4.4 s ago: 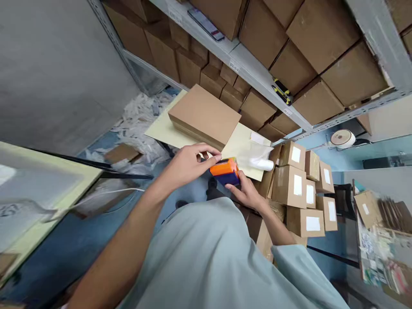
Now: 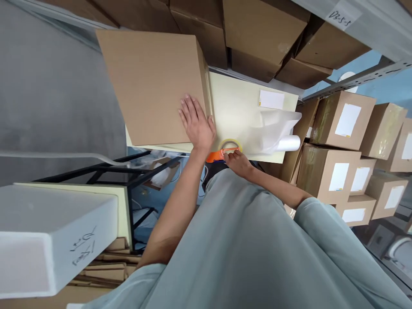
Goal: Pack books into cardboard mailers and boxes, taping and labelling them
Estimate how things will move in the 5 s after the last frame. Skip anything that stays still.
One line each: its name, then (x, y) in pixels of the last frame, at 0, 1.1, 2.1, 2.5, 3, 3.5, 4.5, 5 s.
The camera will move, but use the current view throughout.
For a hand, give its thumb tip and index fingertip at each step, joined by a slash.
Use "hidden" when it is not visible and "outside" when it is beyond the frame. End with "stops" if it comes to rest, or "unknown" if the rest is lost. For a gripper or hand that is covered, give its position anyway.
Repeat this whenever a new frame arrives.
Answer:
flat brown cardboard box: (156, 88) (157, 112) (133, 106) (130, 102) (125, 96) (119, 95) (140, 84) (149, 82)
orange and blue tape dispenser: (223, 153) (225, 148) (229, 119) (224, 115) (211, 136) (240, 122) (221, 134) (246, 123)
left hand: (212, 114)/(196, 97) (217, 95)/(190, 78) (198, 137)/(190, 110) (195, 109)/(174, 88) (183, 130)/(182, 113) (188, 106)/(183, 91) (203, 130)/(186, 103) (207, 134)/(195, 105)
right hand: (231, 159)/(226, 155) (228, 155)/(225, 152) (238, 124)/(232, 119) (232, 122)/(226, 116) (222, 138)/(214, 135) (244, 129)/(241, 123) (228, 140)/(222, 137) (247, 136)/(251, 130)

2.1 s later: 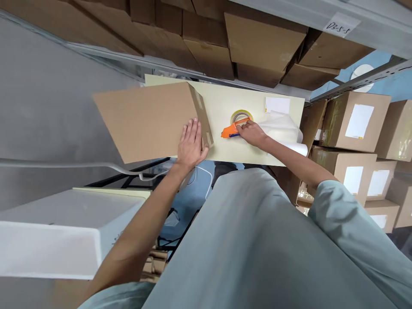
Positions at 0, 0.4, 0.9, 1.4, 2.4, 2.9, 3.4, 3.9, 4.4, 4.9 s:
flat brown cardboard box: (154, 122) (152, 117) (146, 111) (138, 112) (158, 101) (165, 100) (162, 103) (160, 105) stops
orange and blue tape dispenser: (236, 126) (231, 123) (221, 143) (247, 128) (230, 141) (252, 130) (239, 130) (238, 114) (236, 91) (256, 86)
white roll with loose backing strip: (293, 148) (293, 148) (293, 148) (293, 148) (293, 148) (293, 148) (293, 148) (293, 148) (293, 148) (280, 162)
left hand: (209, 145)/(201, 121) (205, 120)/(187, 103) (196, 139)/(194, 125) (199, 119)/(195, 105) (213, 138)/(197, 115) (217, 142)/(206, 117) unknown
right hand: (245, 131)/(239, 126) (239, 129)/(234, 124) (231, 145)/(223, 142) (250, 135)/(247, 129) (236, 147)/(231, 144) (254, 142)/(257, 135) (235, 140)/(241, 134) unknown

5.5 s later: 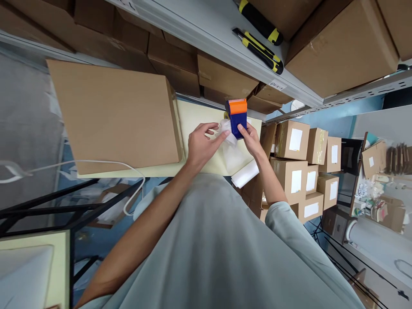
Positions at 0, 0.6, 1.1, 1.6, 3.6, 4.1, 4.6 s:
flat brown cardboard box: (116, 117) (116, 117) (116, 117) (116, 117) (143, 140) (138, 138) (94, 103)
orange and blue tape dispenser: (237, 118) (240, 126) (256, 126) (259, 105) outside stops
left hand: (224, 131)/(219, 127) (220, 140)/(219, 142) (206, 140)/(202, 145) (211, 124)/(210, 117) (95, 97)/(98, 105) (98, 108)/(92, 105) unknown
right hand: (237, 123)/(231, 122) (240, 131)/(234, 131) (261, 128)/(253, 123) (262, 113)/(254, 107) unknown

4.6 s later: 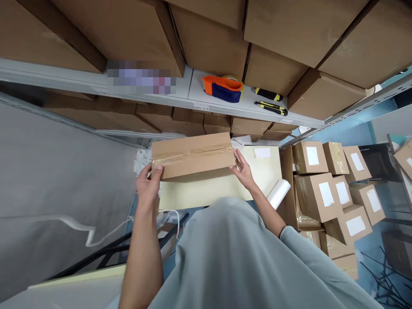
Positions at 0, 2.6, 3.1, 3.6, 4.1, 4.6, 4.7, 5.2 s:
flat brown cardboard box: (192, 155) (203, 169) stops
white roll with loose backing strip: (278, 194) (278, 194) (277, 192) (284, 175) stops
right hand: (229, 165)/(234, 147) (236, 190)/(234, 176) (274, 192)/(287, 191) (281, 182)/(292, 174) (275, 173)/(277, 166) (263, 171)/(259, 175) (263, 171)/(260, 175) (267, 154)/(268, 153)

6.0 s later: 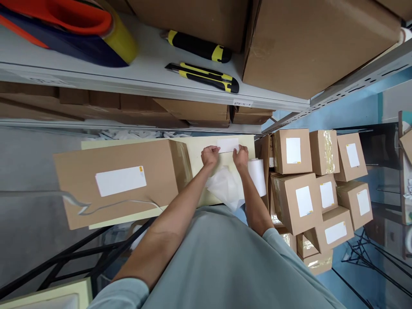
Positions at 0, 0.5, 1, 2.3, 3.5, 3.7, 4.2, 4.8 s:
white shipping label: (227, 144) (234, 149) (245, 146) (68, 252) outside outside outside outside
left hand: (218, 147)/(219, 149) (229, 149)/(232, 147) (234, 157)/(239, 144) (31, 254)/(72, 233) outside outside outside outside
right hand: (236, 149)/(238, 145) (238, 141)/(236, 142) (256, 143)/(254, 146) (82, 240)/(108, 235) outside/(9, 254) outside outside outside

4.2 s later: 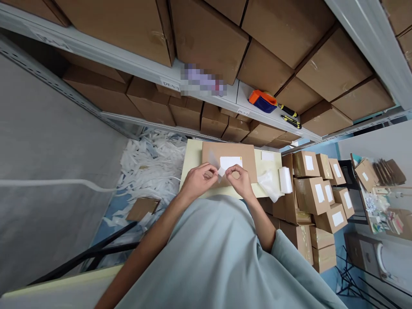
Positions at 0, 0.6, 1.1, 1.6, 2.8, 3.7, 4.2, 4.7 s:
white shipping label: (221, 171) (245, 169) (243, 161) (241, 163) (240, 163) (234, 162) stops
translucent label backing sheet: (212, 160) (119, 114) hidden hidden hidden hidden hidden hidden
left hand: (215, 174)/(216, 176) (134, 117)/(119, 111) (241, 164)/(236, 168) (243, 167)/(234, 169) (235, 161)/(232, 157) (224, 162)/(222, 163) stops
right hand: (227, 172)/(225, 175) (252, 172)/(251, 175) (242, 177)/(241, 178) (249, 174)/(246, 175) (251, 163)/(250, 165) (238, 157)/(238, 157) (236, 156)/(235, 157) (235, 156)/(235, 157)

